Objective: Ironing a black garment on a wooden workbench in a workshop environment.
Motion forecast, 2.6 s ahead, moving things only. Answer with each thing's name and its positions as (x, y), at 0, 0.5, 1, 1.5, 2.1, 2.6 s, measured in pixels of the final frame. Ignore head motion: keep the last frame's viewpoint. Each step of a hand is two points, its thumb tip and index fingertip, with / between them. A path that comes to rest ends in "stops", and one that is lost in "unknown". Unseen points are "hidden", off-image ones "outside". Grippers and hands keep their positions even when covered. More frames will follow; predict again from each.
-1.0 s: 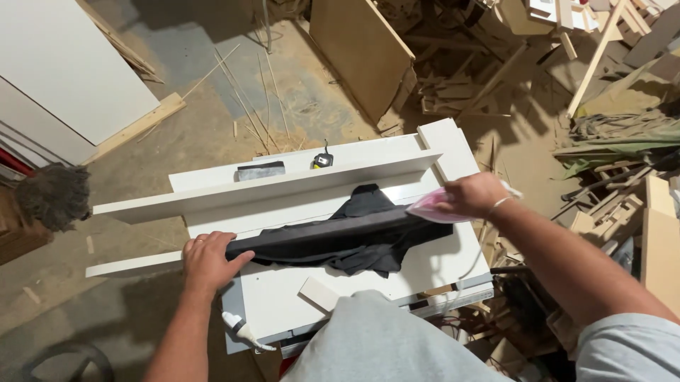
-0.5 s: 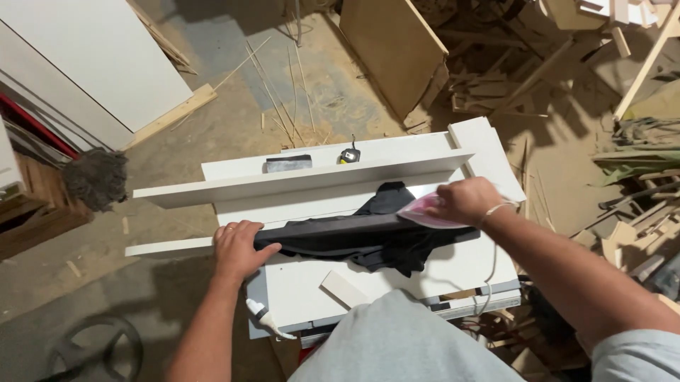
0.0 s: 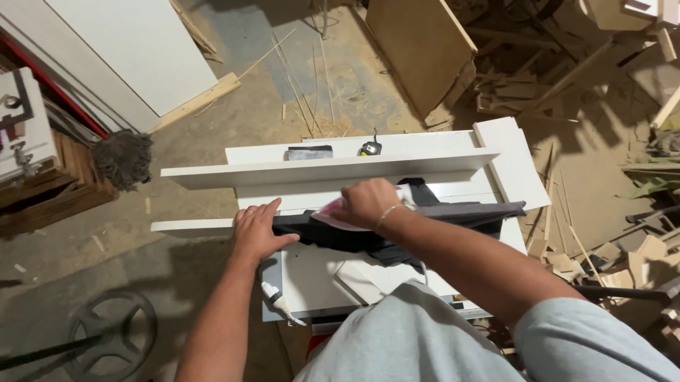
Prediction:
pink and white clothes iron: (357, 210) (345, 214) (463, 212) (518, 207) (379, 208) (327, 216)
left hand: (297, 239)/(278, 201) (294, 231)/(281, 209) (296, 230)/(280, 213) (296, 231)/(280, 213) (294, 223)/(281, 209) (288, 221)/(279, 204)
right hand: (330, 217)/(352, 205) (316, 221)/(337, 211) (442, 213)/(462, 204) (503, 209)/(522, 202) (353, 212)/(375, 201) (285, 220)/(318, 214)

